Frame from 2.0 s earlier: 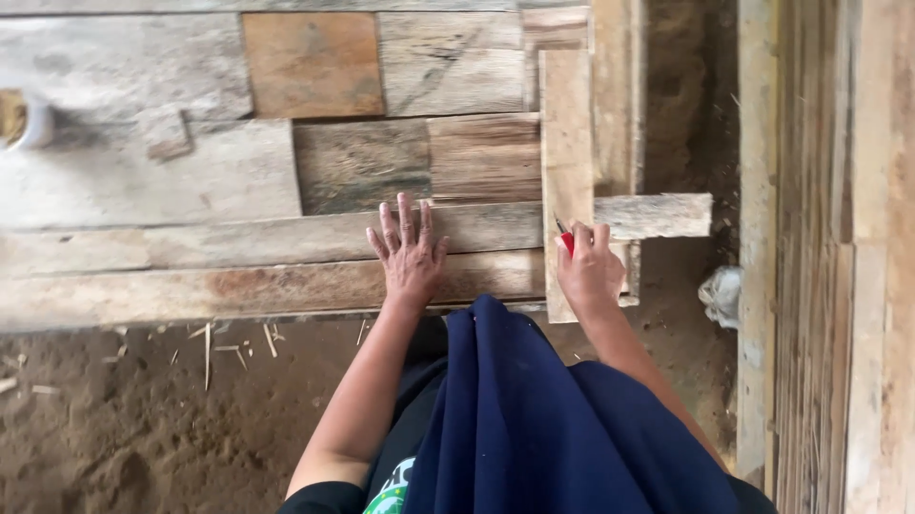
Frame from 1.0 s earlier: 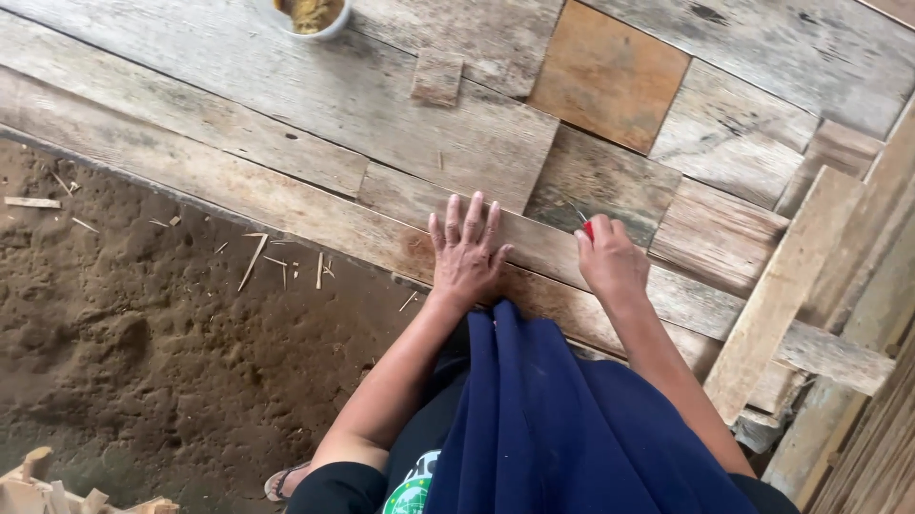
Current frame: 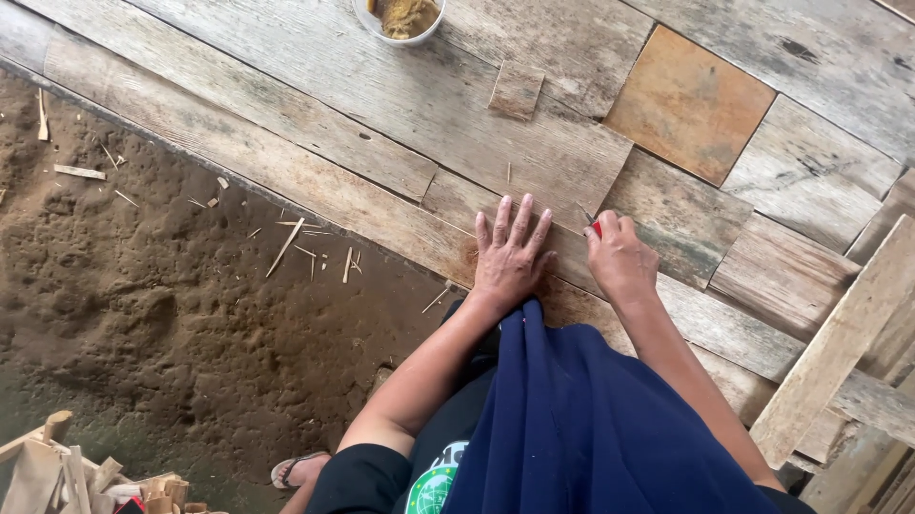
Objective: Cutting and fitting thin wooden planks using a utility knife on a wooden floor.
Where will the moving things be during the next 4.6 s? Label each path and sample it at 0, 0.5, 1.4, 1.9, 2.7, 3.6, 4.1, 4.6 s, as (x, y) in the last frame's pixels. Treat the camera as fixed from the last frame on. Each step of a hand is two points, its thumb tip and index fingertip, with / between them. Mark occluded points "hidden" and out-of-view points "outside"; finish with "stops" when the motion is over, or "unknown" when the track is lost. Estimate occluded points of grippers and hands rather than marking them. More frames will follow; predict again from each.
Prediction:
red utility knife: (596, 227) (594, 224) (612, 245) (707, 298) (776, 377) (740, 367) (739, 372) (760, 387)
short tan wooden plank: (839, 338) (839, 338) (839, 338) (839, 338) (839, 338) (839, 338) (887, 353) (874, 361)
long grey wooden plank: (650, 296) (651, 296) (640, 287) (627, 278) (598, 264) (554, 257) stops
left hand: (554, 255)/(551, 214) (554, 259)/(549, 212) (547, 254)/(553, 210) (534, 254)/(559, 202) (679, 327)/(711, 291) (696, 348)/(740, 328) (704, 352)/(744, 321) (695, 365)/(742, 319)
right hand: (587, 231)/(603, 230) (588, 228)/(604, 229) (599, 254)/(615, 240) (691, 307)/(711, 296) (764, 376)/(781, 367) (732, 375)/(751, 351) (732, 379)/(752, 355) (757, 378)/(751, 372)

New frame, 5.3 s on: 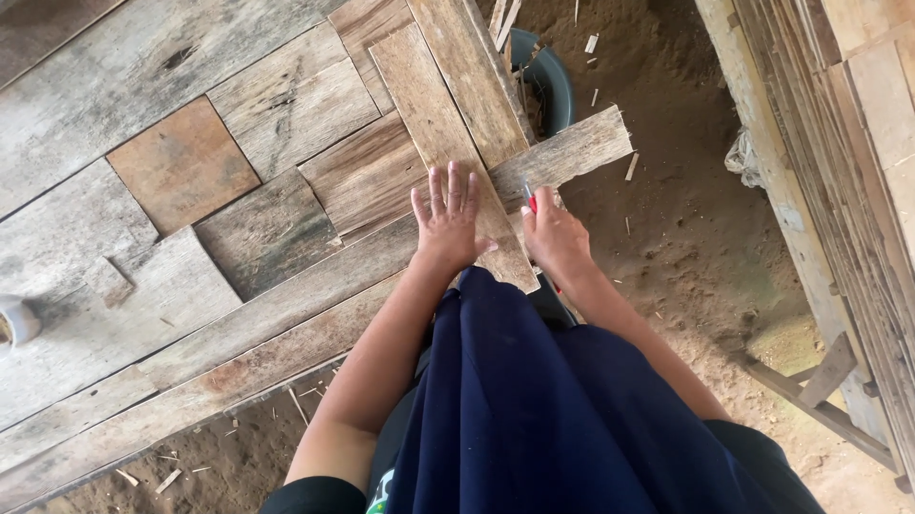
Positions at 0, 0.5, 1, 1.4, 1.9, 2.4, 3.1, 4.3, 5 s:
red utility knife: (532, 204) (501, 204) (494, 195) (494, 206) (506, 226) (507, 222) (492, 197) (489, 194) (502, 224)
short tan wooden plank: (452, 160) (451, 158) (442, 161) (429, 158) stops
left hand: (492, 246)/(470, 175) (493, 245)/(476, 182) (469, 237)/(474, 183) (460, 228)/(472, 181) (467, 231)/(470, 180) (476, 236)/(470, 181) (459, 230)/(468, 178) (472, 236)/(470, 180) (476, 234)/(470, 179)
right hand: (524, 210)/(534, 207) (503, 209)/(512, 207) (503, 213)/(506, 207) (505, 227)/(508, 217) (515, 245)/(519, 241) (507, 230)/(518, 232) (495, 214)/(504, 208) (490, 206)/(503, 201) (504, 238)/(514, 235)

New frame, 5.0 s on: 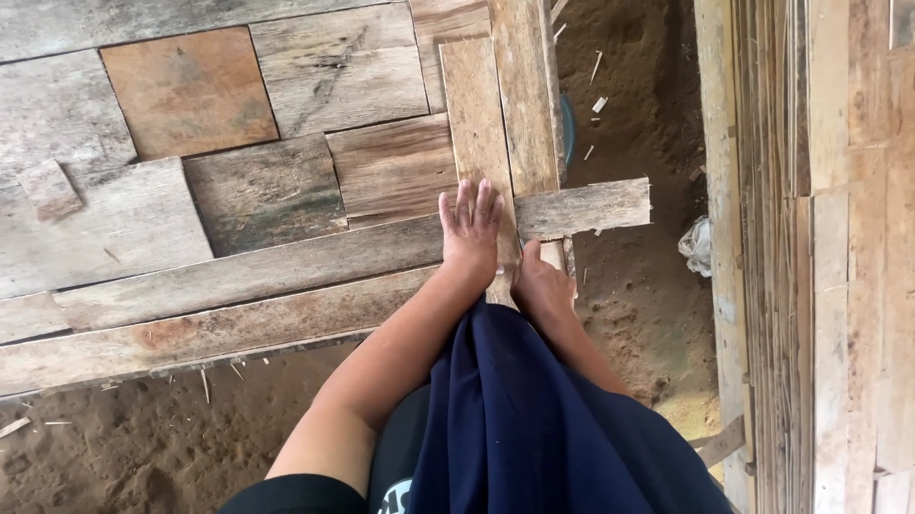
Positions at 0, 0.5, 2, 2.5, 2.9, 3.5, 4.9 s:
red utility knife: (522, 251) (523, 254) (521, 240) (532, 254) (639, 245) (661, 253) (548, 236)
short tan wooden plank: (483, 171) (483, 167) (481, 171) (486, 162) (487, 172) (486, 178) (406, 178)
small grey wood offcut: hidden hidden hidden hidden (585, 199) (604, 197) hidden
left hand: (489, 254)/(496, 200) (499, 262)/(498, 194) (484, 246)/(498, 197) (501, 258)/(498, 187) (501, 257)/(499, 189) (502, 259)/(499, 188) (403, 231)/(377, 196)
right hand: (523, 266)/(529, 265) (522, 267)/(531, 269) (523, 258)/(527, 254) (531, 266)/(538, 271) (632, 209)/(653, 219) (648, 217)/(658, 222) (540, 240)/(555, 232)

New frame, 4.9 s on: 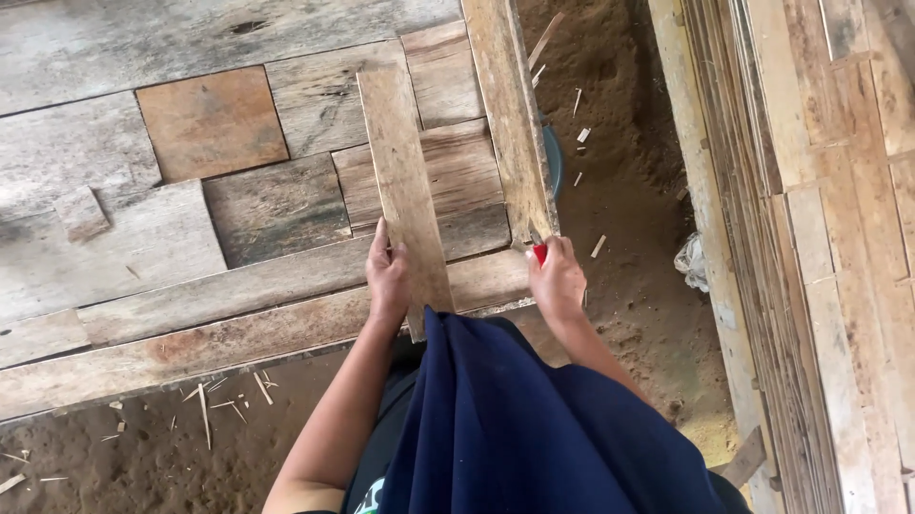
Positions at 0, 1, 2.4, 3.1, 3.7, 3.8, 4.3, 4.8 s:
red utility knife: (539, 251) (516, 209) (470, 252) (494, 233) (534, 228) (536, 229) hidden hidden
short tan wooden plank: (406, 200) (389, 195) (389, 195) (422, 156) (436, 171) (437, 177) (453, 218) (449, 210)
long grey wooden plank: (300, 274) (271, 285) (239, 280) (242, 280) (261, 310) stops
left hand: (404, 249)/(379, 217) (375, 260)/(367, 232) (376, 255)/(364, 230) (384, 252)/(372, 226) (477, 227)/(480, 185) (501, 215)/(494, 177) (512, 199)/(501, 161) (511, 199)/(499, 157)
right hand: (531, 256)/(545, 247) (505, 218)/(508, 199) (456, 261)/(461, 255) (466, 235)/(476, 226) (532, 240)/(541, 238) (535, 244)/(543, 242) (549, 287)/(551, 281) (548, 282)/(551, 279)

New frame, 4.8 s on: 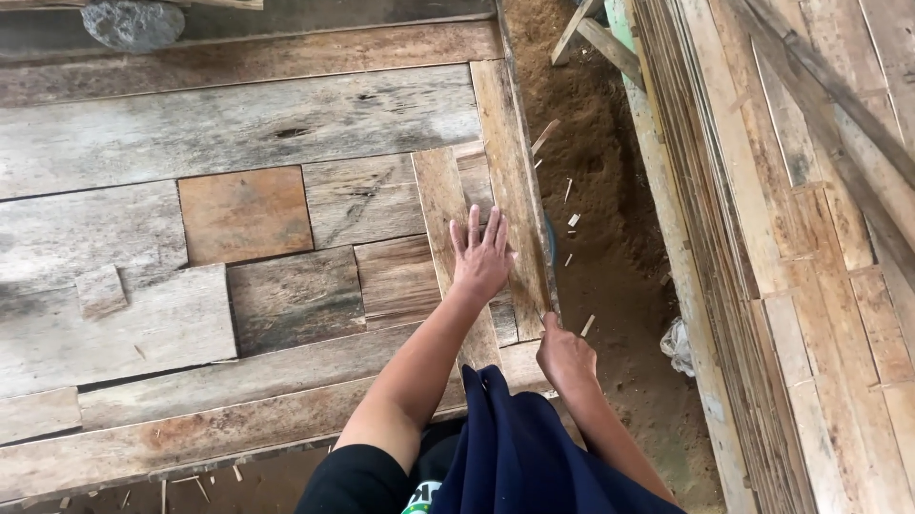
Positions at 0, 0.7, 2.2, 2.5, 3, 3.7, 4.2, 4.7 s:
red utility knife: hidden (522, 314) (278, 340) (272, 341) (279, 340) (272, 342) (276, 342) (343, 293)
short tan wooden plank: (457, 263) (467, 237) (523, 201) stops
long grey wooden plank: (300, 366) (300, 366) (151, 397) (136, 398) (132, 395) (124, 390) (137, 380) (201, 337)
left hand: (511, 257)/(501, 218) (493, 257)/(478, 215) (265, 364)/(245, 351) (265, 364)/(246, 352) (198, 343)/(170, 326) (190, 352)/(154, 328) (194, 369)/(155, 333) (227, 354)/(198, 329)
right hand: (546, 335)/(547, 333) (501, 321)/(518, 310) (283, 347)/(287, 332) (278, 347)/(283, 334) (282, 347)/(290, 334) (275, 349)/(281, 335) (280, 349)/(287, 339) (348, 312)/(345, 286)

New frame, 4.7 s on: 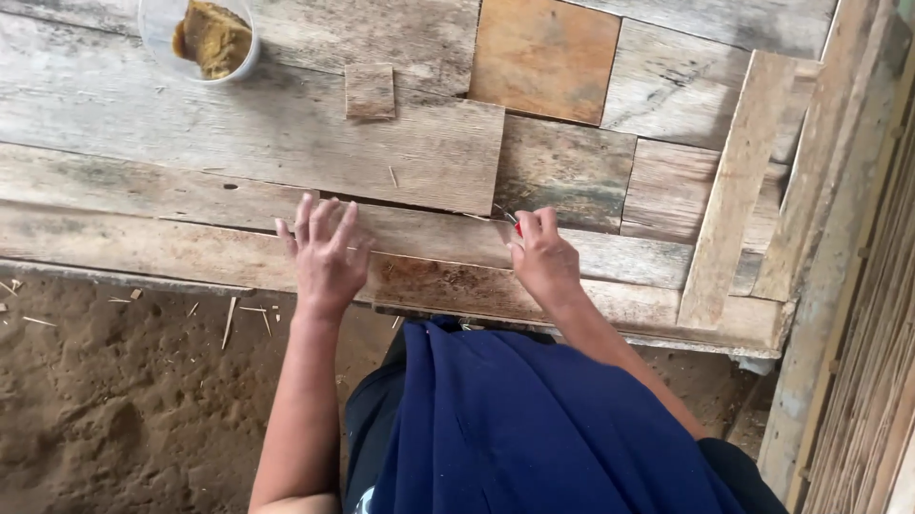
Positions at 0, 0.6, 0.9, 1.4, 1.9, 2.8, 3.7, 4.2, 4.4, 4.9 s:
red utility knife: (516, 226) (622, 224) (688, 247) (687, 196) (638, 214) (636, 214) (683, 217) (621, 249) (600, 249) (601, 245)
short tan wooden plank: (736, 190) (736, 190) (709, 196) (657, 101) (612, 97) stops
long grey wooden plank: (536, 248) (527, 246) (517, 253) (497, 241) (491, 225) (495, 225) (484, 196) (492, 230) stops
left hand: (369, 240)/(358, 204) (400, 252)/(382, 214) (448, 266)/(451, 225) (513, 282)/(513, 240) (519, 268)/(497, 226) (519, 260)/(463, 224) (492, 248)/(445, 225) (460, 237)/(457, 231) (467, 237)/(467, 230) (453, 237)/(431, 216)
right hand: (514, 247)/(522, 220) (615, 229)/(621, 217) (657, 248)/(701, 238) (653, 216)/(694, 184) (632, 233)/(636, 217) (622, 236)/(622, 227) (665, 237)/(667, 231) (605, 281)/(609, 227) (594, 279)/(593, 229) (594, 267)/(592, 220)

